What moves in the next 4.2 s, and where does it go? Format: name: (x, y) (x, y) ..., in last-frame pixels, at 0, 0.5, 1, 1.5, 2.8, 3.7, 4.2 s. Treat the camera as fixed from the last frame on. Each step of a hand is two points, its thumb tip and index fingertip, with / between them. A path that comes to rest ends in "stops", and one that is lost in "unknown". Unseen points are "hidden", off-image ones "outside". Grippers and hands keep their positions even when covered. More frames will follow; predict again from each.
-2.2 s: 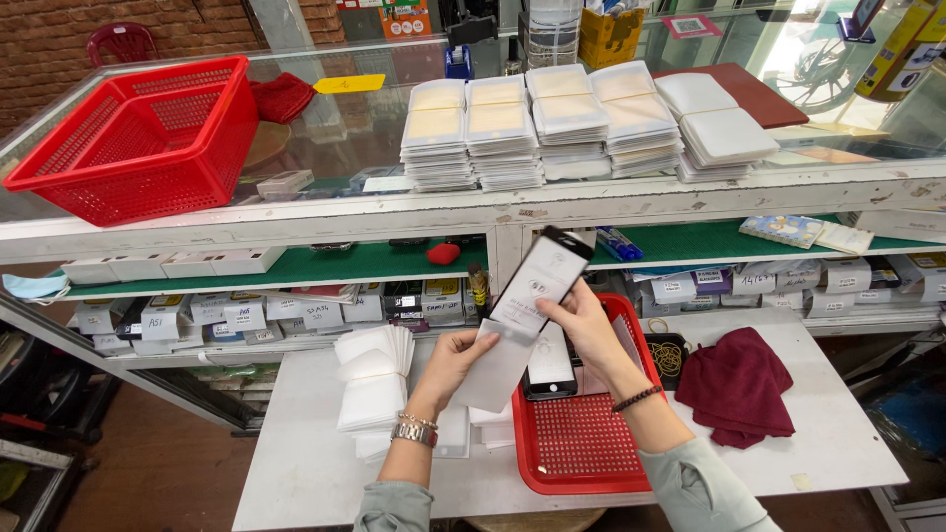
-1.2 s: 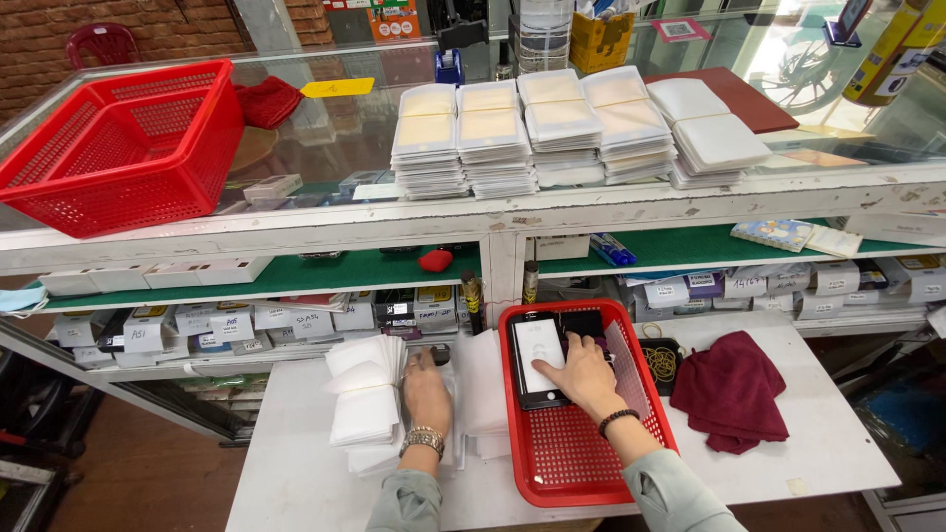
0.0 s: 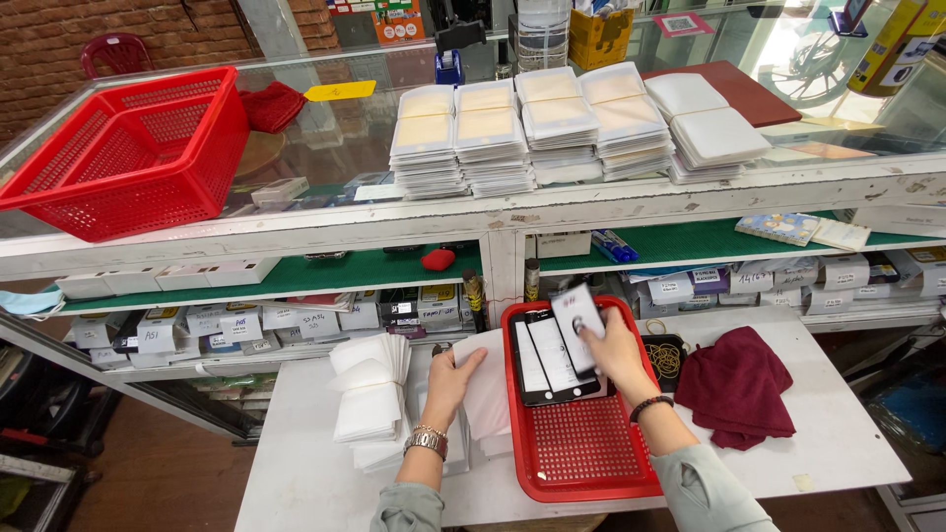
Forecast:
black-framed screen protector: (579, 328) (527, 285) (503, 312) (464, 391) hidden hidden hidden
black-framed screen protector: (557, 355) (557, 355) (557, 355) (557, 355) (567, 330) (527, 341) (561, 279)
translucent white sleeve: (485, 380) (495, 370) (485, 385) (467, 391) hidden hidden hidden
translucent white sleeve: hidden hidden hidden hidden (481, 371) (463, 331) (503, 384)
left hand: (488, 349)/(488, 350) (510, 363)/(506, 358) (497, 356)/(500, 361) (477, 346)/(474, 348) (470, 339)/(458, 339) (436, 327)/(439, 315) (515, 344)/(517, 346)
right hand: (574, 322)/(592, 310) (528, 300)/(525, 284) (512, 319)/(512, 293) (506, 336)/(504, 322) (565, 316)/(573, 306) (538, 330)/(532, 315) (565, 279)/(565, 255)

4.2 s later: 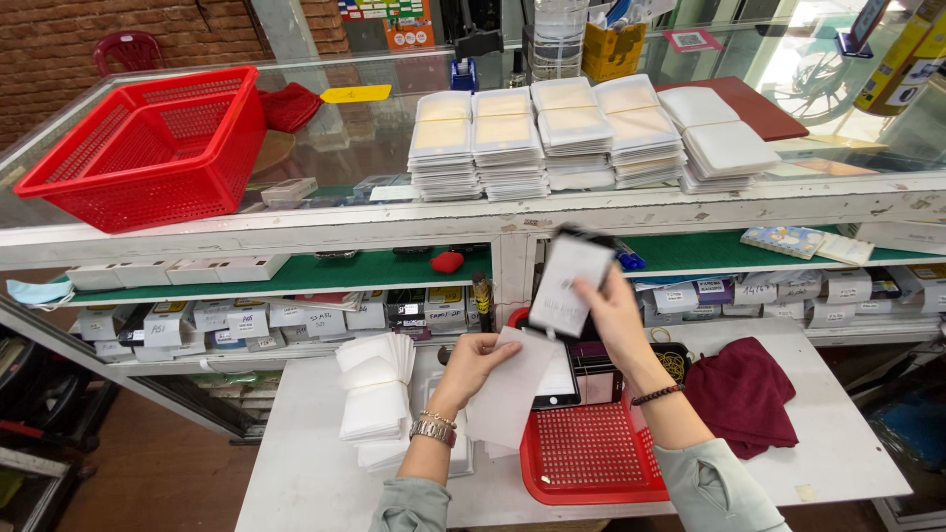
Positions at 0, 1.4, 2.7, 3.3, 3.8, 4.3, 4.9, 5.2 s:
black-framed screen protector: (571, 284) (438, 409) hidden hidden hidden hidden hidden hidden
black-framed screen protector: (554, 369) (546, 361) (542, 342) (559, 307) (557, 267) (546, 277) (539, 296) (509, 341)
translucent white sleeve: (508, 387) (438, 412) hidden hidden hidden hidden hidden hidden
translucent white sleeve: hidden (488, 389) (502, 355) (502, 344) (509, 355) (511, 358) (511, 363) (502, 355)
left hand: (521, 348)/(523, 350) (438, 361)/(421, 340) (493, 353)/(493, 338) (489, 330)/(500, 335) (507, 347)/(508, 342) (512, 349)/(513, 343) (503, 346)/(510, 345) (496, 334)/(503, 337)
right hand: (573, 285)/(573, 261) (535, 356)/(573, 327) (543, 331)/(528, 339) (567, 293)/(562, 284) (569, 278)/(576, 253) (558, 285)/(563, 258) (548, 296)/(554, 271) (522, 292)/(516, 277)

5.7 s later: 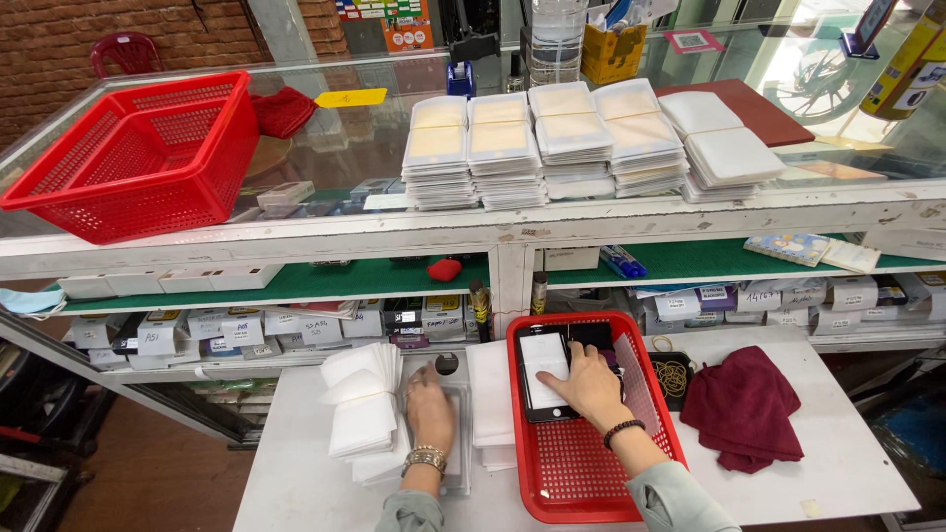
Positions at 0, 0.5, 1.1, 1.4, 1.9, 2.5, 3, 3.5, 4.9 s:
black-framed screen protector: (545, 371) (568, 362) (555, 285) (542, 314) (525, 323) (577, 282) (526, 328) (432, 433) hidden
black-framed screen protector: hidden (555, 382) (555, 382) (555, 382) (555, 382) (555, 382) (555, 382) (548, 370) (543, 321)
translucent white sleeve: (491, 389) (488, 383) (492, 382) (465, 349) (511, 377) (502, 371) (499, 391) (433, 432) hidden
translucent white sleeve: hidden hidden hidden hidden hidden hidden hidden (493, 394) (509, 374)
left hand: (449, 380)/(429, 350) (483, 357)/(471, 357) (493, 355)/(495, 358) (437, 326)/(435, 316) (509, 354)/(500, 338) (506, 351)/(508, 354) (498, 352)/(507, 354) (436, 386)/(422, 352) (493, 351)/(493, 348)
right hand: (538, 377)/(573, 345) (560, 365)/(582, 345) (551, 299)/(553, 279) (551, 321)/(547, 299) (538, 322)/(540, 307) (569, 295)/(582, 267) (542, 293)/(547, 263) (541, 370)/(576, 341) (544, 320)/(543, 303)

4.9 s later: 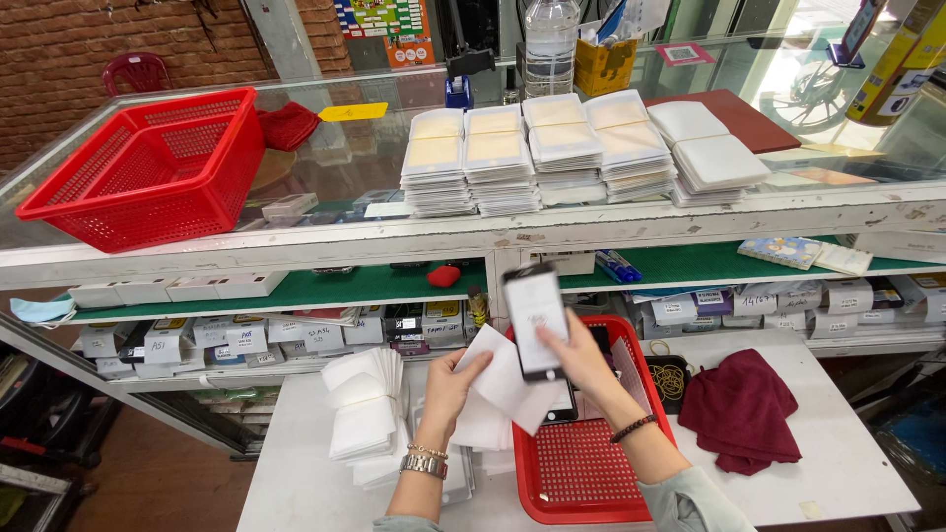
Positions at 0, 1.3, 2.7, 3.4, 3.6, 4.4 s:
black-framed screen protector: (538, 322) (575, 283) (452, 404) hidden hidden hidden
black-framed screen protector: (559, 399) (559, 399) (559, 399) (549, 371) (556, 364) (524, 326)
translucent white sleeve: (508, 378) (504, 394) (453, 407) hidden hidden hidden
left hand: (492, 356)/(492, 353) (510, 361)/(510, 362) (450, 358)/(441, 346) (495, 406)/(466, 384) (491, 404)/(473, 380) (483, 337)/(490, 339)
right hand: (542, 324)/(541, 309) (580, 295)/(573, 283) (512, 349)/(516, 326) (542, 388)/(573, 349) (549, 377)/(574, 348) (535, 333)/(534, 313)

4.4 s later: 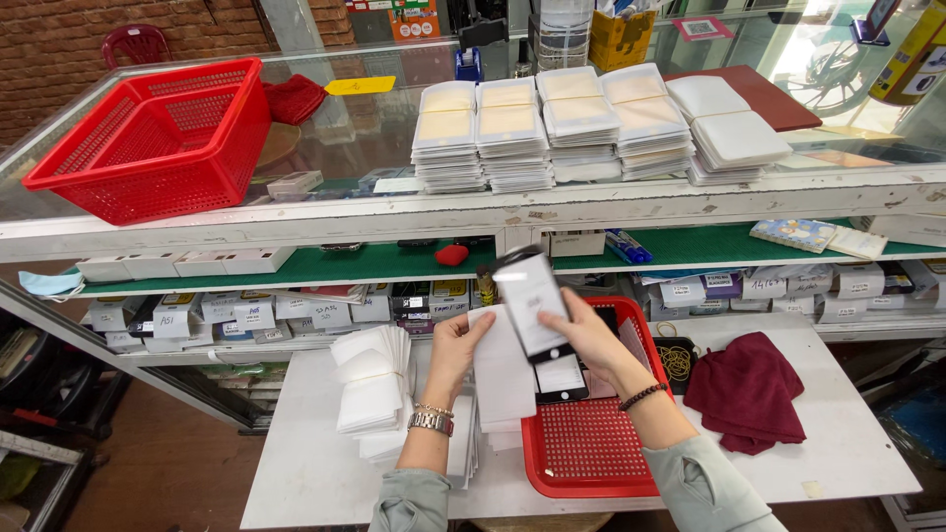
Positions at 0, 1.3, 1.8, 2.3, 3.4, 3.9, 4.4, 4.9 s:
black-framed screen protector: (534, 304) (479, 386) hidden hidden hidden hidden hidden hidden
black-framed screen protector: (559, 375) (559, 375) (551, 353) (570, 343) (577, 252) (561, 267) (536, 298) (510, 325)
translucent white sleeve: (501, 365) (479, 388) hidden hidden hidden hidden hidden hidden
translucent white sleeve: hidden hidden (499, 381) (494, 379) (512, 363) (510, 346) (504, 371) (494, 388)
left hand: (491, 316)/(496, 319) (478, 328)/(472, 326) (498, 367)/(478, 355) (484, 358)/(471, 349) (501, 341)/(506, 336) (506, 342)/(505, 337) (498, 341)/(504, 339) (489, 340)/(496, 342)
right hand: (542, 313)/(542, 294) (514, 329)/(512, 309) (543, 368)/(576, 329) (562, 351)/(585, 332) (578, 269)/(581, 249) (562, 283)/(568, 258) (537, 311)/(536, 288) (530, 290)/(530, 263)

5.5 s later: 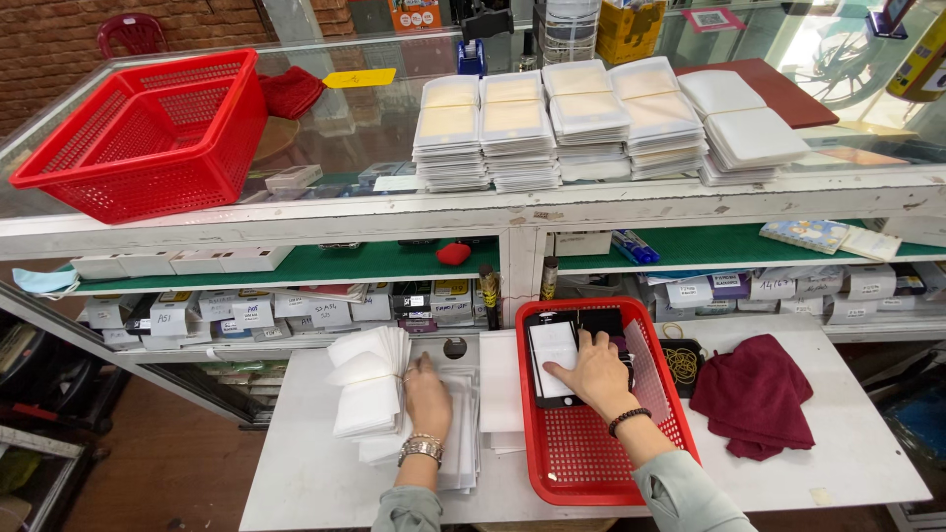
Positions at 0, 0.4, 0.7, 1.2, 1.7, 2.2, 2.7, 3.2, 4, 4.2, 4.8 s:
black-framed screen protector: (554, 359) (568, 357) (569, 355) (584, 264) (548, 284) (495, 367) (452, 406) hidden hidden hidden hidden
black-framed screen protector: hidden (556, 365) (556, 365) (556, 365) (556, 365) (556, 365) (553, 360) (564, 363) (576, 260) (562, 266) (578, 260)
translucent white sleeve: (501, 380) (501, 380) (498, 377) (503, 357) (503, 370) (491, 383) (452, 409) hidden hidden hidden hidden
translucent white sleeve: hidden hidden hidden hidden hidden hidden (499, 381) (499, 381) (500, 362) (502, 365) (510, 357)
left hand: (438, 366)/(426, 336) (503, 358)/(478, 349) (488, 352)/(477, 347) (505, 346)/(506, 342) (500, 346)/(509, 343) (492, 340)/(501, 343) (459, 366)/(443, 338) (502, 356)/(470, 336) (497, 343)/(498, 342) (499, 345)/(499, 346) (508, 348)/(508, 347)
right hand: (546, 370)/(586, 332) (560, 371)/(587, 328) (564, 362)/(583, 327) (589, 278)/(595, 252) (552, 296)/(560, 268) (518, 308)/(512, 301) (541, 374)/(578, 330) (552, 370)/(581, 334) (582, 270)/(587, 247) (572, 273)/(576, 249) (584, 272)/(589, 250)

